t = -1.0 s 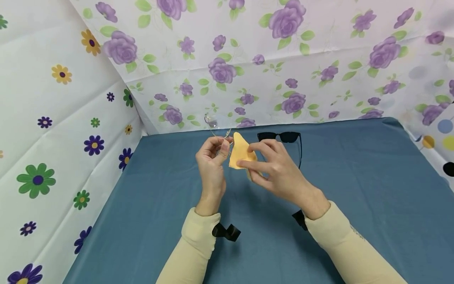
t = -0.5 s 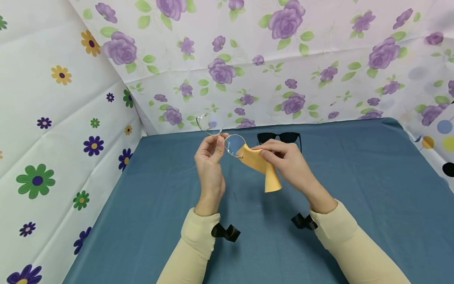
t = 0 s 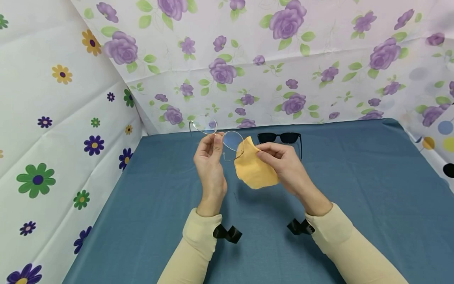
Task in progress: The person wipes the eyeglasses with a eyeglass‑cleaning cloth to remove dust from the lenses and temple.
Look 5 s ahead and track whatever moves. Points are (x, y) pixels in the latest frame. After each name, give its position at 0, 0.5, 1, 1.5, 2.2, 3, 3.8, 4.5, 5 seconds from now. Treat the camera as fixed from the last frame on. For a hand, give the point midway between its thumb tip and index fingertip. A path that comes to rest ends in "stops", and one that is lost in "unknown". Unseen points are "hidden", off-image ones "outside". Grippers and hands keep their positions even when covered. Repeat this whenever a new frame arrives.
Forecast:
thin metal-framed eyeglasses: (219, 134) (221, 135) (221, 135) (227, 135) (229, 134) (255, 126) (252, 151) (257, 159) (257, 156)
yellow cleaning cloth: (254, 165) (250, 162) (244, 166) (242, 168) (249, 165) (272, 146) (274, 157) (279, 157) (278, 157)
left hand: (218, 136) (220, 137) (221, 138) (226, 139) (231, 139) (250, 143) (248, 155) (254, 162) (254, 160)
right hand: (251, 151) (249, 154) (248, 155) (243, 157) (249, 152) (275, 134) (271, 143) stops

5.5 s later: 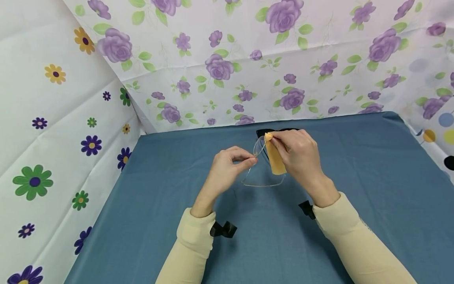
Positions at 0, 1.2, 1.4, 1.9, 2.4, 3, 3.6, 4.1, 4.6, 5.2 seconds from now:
thin metal-framed eyeglasses: (255, 157) (254, 155) (253, 153) (243, 146) (230, 139) (222, 137) (220, 136) (216, 133) (220, 134) (232, 137)
yellow cleaning cloth: (275, 155) (275, 154) (275, 155) (275, 155) (273, 153) (273, 150) (273, 149) (276, 144) (273, 149) (247, 169)
left hand: (253, 160) (251, 159) (249, 156) (239, 149) (226, 142) (219, 139) (217, 138) (214, 136) (219, 136) (231, 139)
right hand: (266, 138) (266, 138) (267, 137) (267, 137) (266, 137) (266, 136) (268, 136) (279, 130) (271, 135) (239, 163)

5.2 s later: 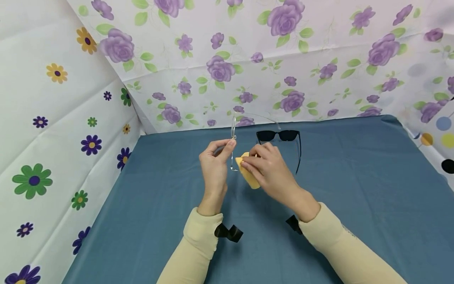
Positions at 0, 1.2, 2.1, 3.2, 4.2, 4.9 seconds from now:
thin metal-framed eyeglasses: (233, 138) (228, 138) (222, 137) (220, 138) (218, 137) (224, 141)
yellow cleaning cloth: (248, 170) (239, 168) (264, 165) (258, 164) (281, 164) (281, 146)
left hand: (232, 140) (227, 140) (221, 140) (216, 139) (214, 138) (219, 141)
right hand: (240, 164) (238, 169) (255, 159) (254, 164) (269, 153) (283, 135)

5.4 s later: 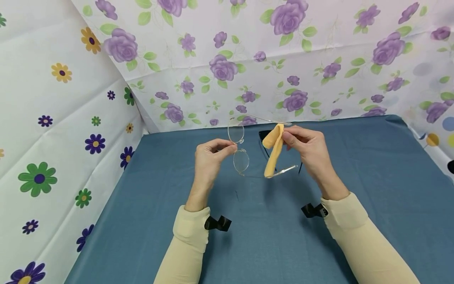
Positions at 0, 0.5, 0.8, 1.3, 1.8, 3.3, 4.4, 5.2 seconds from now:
thin metal-framed eyeglasses: (238, 146) (239, 146) (239, 146) (239, 146) (240, 147) (240, 147) (256, 157) (253, 155)
yellow cleaning cloth: (274, 145) (273, 144) (270, 142) (275, 139) (278, 135) (280, 148) (263, 135) (262, 139)
left hand: (234, 145) (234, 146) (234, 145) (234, 146) (234, 146) (235, 146) (251, 155) (249, 153)
right hand: (277, 132) (280, 130) (281, 130) (274, 136) (279, 134) (277, 137) (258, 143) (258, 148)

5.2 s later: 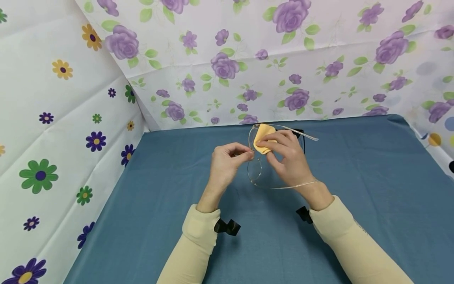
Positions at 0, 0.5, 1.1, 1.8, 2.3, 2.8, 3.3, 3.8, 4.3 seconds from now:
thin metal-framed eyeglasses: (255, 154) (257, 156) (254, 154) (254, 152) (256, 155) (255, 154) (255, 154) (247, 144) (242, 141)
yellow cleaning cloth: (264, 138) (266, 133) (260, 140) (269, 134) (267, 131) (266, 140) (267, 138) (274, 143) (258, 150)
left hand: (251, 152) (254, 154) (250, 151) (250, 152) (252, 153) (251, 152) (251, 153) (242, 144) (236, 140)
right hand: (259, 146) (257, 142) (256, 150) (265, 143) (265, 139) (260, 147) (262, 143) (272, 134) (252, 152)

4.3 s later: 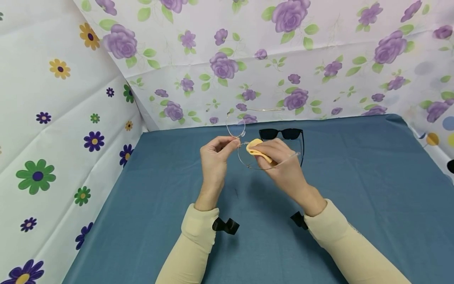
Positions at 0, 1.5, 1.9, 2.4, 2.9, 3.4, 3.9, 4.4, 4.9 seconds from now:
yellow cleaning cloth: (258, 150) (250, 155) (254, 157) (253, 149) (251, 156) (258, 154) (265, 152) (254, 158) (251, 160)
right hand: (251, 152) (245, 163) (251, 165) (249, 156) (246, 164) (256, 161) (261, 146) (255, 148) (255, 150)

